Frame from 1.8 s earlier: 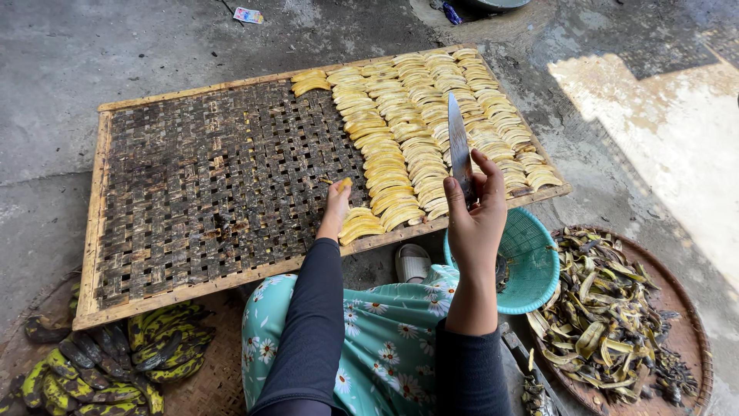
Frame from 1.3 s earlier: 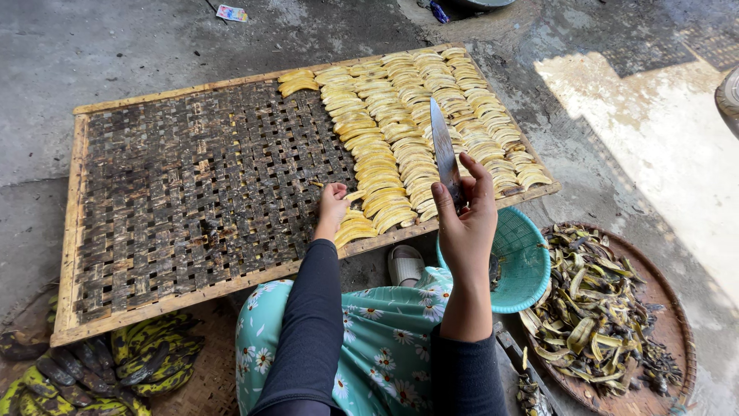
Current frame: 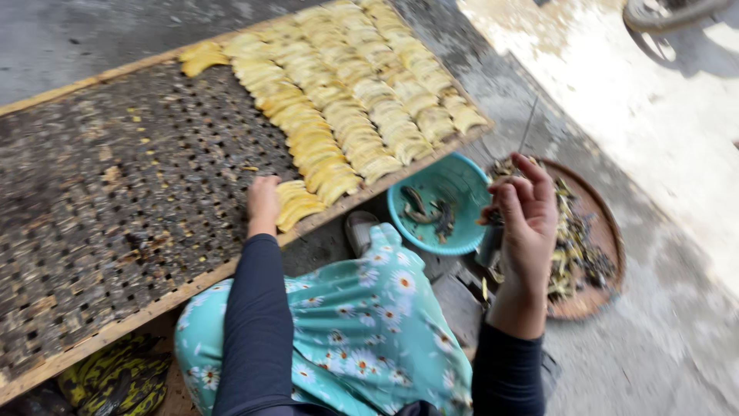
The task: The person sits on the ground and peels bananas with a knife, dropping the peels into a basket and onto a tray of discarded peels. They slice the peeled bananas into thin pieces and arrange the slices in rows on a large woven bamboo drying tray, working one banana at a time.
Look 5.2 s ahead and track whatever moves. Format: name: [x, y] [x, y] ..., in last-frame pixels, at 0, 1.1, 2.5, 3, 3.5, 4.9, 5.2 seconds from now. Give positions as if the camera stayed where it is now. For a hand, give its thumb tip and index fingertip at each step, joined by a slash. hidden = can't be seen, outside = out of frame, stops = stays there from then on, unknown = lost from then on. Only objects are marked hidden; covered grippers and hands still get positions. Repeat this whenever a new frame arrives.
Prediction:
kitchen knife: [516, 162] [513, 311] [542, 281] [545, 270] [560, 263] [547, 261] [563, 250]
small ripe banana: hidden [458, 334] [520, 238] [519, 245] [519, 244] [525, 247] [531, 254]
dark banana bunch stem: hidden [495, 324] [624, 312] stops
left hand: [276, 179]/[282, 172] [462, 337]/[458, 329] [539, 238]/[536, 244] [543, 246]/[534, 247] [545, 255]/[533, 247] [527, 253]/[524, 242] [532, 254]/[535, 242]
right hand: [502, 194]/[515, 166] [495, 320]/[505, 320] [537, 295]/[577, 272] [539, 284]/[569, 270] [560, 275]/[553, 268] [549, 237]/[541, 235] [560, 236]/[548, 244]

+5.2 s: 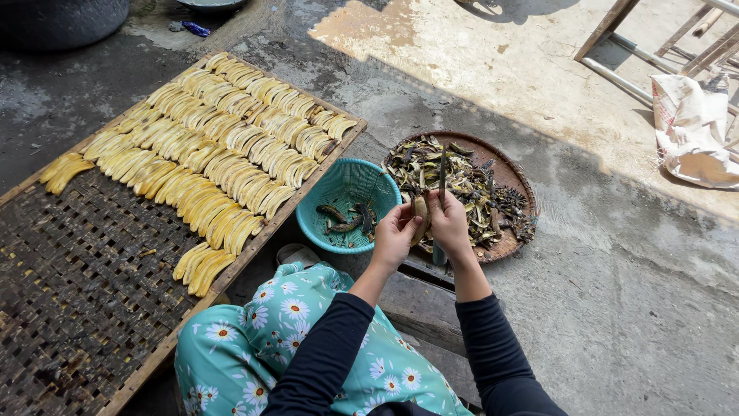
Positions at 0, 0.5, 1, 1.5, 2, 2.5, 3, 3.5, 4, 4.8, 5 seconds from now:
kitchen knife: [441, 202] [444, 207] [476, 195] [480, 197] [377, 246] [377, 239] [381, 227] [359, 193] [174, 102] [162, 157] [169, 147]
small ripe banana: [420, 217] [406, 219] [393, 203] [375, 206] [366, 216] [364, 218] [370, 222] [344, 204] [179, 221] [186, 242] [162, 238]
banana peel: hidden [419, 222] [405, 230] [405, 230] [405, 230] [405, 230] hidden hidden hidden hidden hidden
left hand: [419, 216]/[420, 206] [413, 212]/[412, 206] [394, 198]/[396, 192] [356, 188]/[358, 179] [347, 190]/[361, 186] [348, 191]/[359, 190] [354, 194]/[368, 193] [348, 182]/[358, 180] [190, 221]/[181, 210] [187, 242]/[187, 239] [171, 240]/[159, 234]
right hand: [432, 192]/[430, 203] [432, 205]/[428, 213] [460, 186]/[463, 179] [458, 185]/[482, 170] [385, 262]/[382, 226] [382, 252]/[377, 220] [380, 234]/[375, 207] [360, 203]/[356, 168] [192, 128]/[193, 84] [175, 182]/[168, 145] [182, 172]/[177, 134]

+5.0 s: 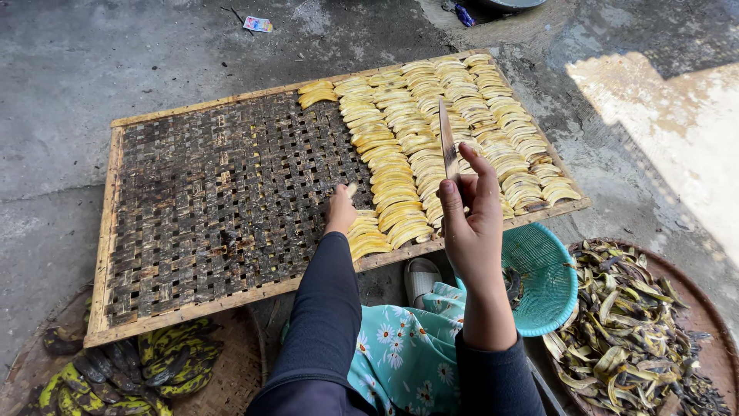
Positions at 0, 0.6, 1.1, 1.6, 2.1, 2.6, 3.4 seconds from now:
kitchen knife: [449, 156] [455, 150] [461, 151] [433, 156] outside outside outside
small ripe banana: [349, 192] [355, 199] [356, 202] [354, 206] stops
left hand: [350, 194]/[345, 184] [353, 178]/[356, 183] [354, 194]/[348, 199] [342, 205]/[334, 200] [511, 270]/[521, 269] [495, 274]/[496, 268] [500, 284]/[498, 279]
right hand: [444, 185]/[463, 148] [450, 180]/[468, 147] [457, 180]/[469, 153] [437, 183]/[454, 154] outside outside outside

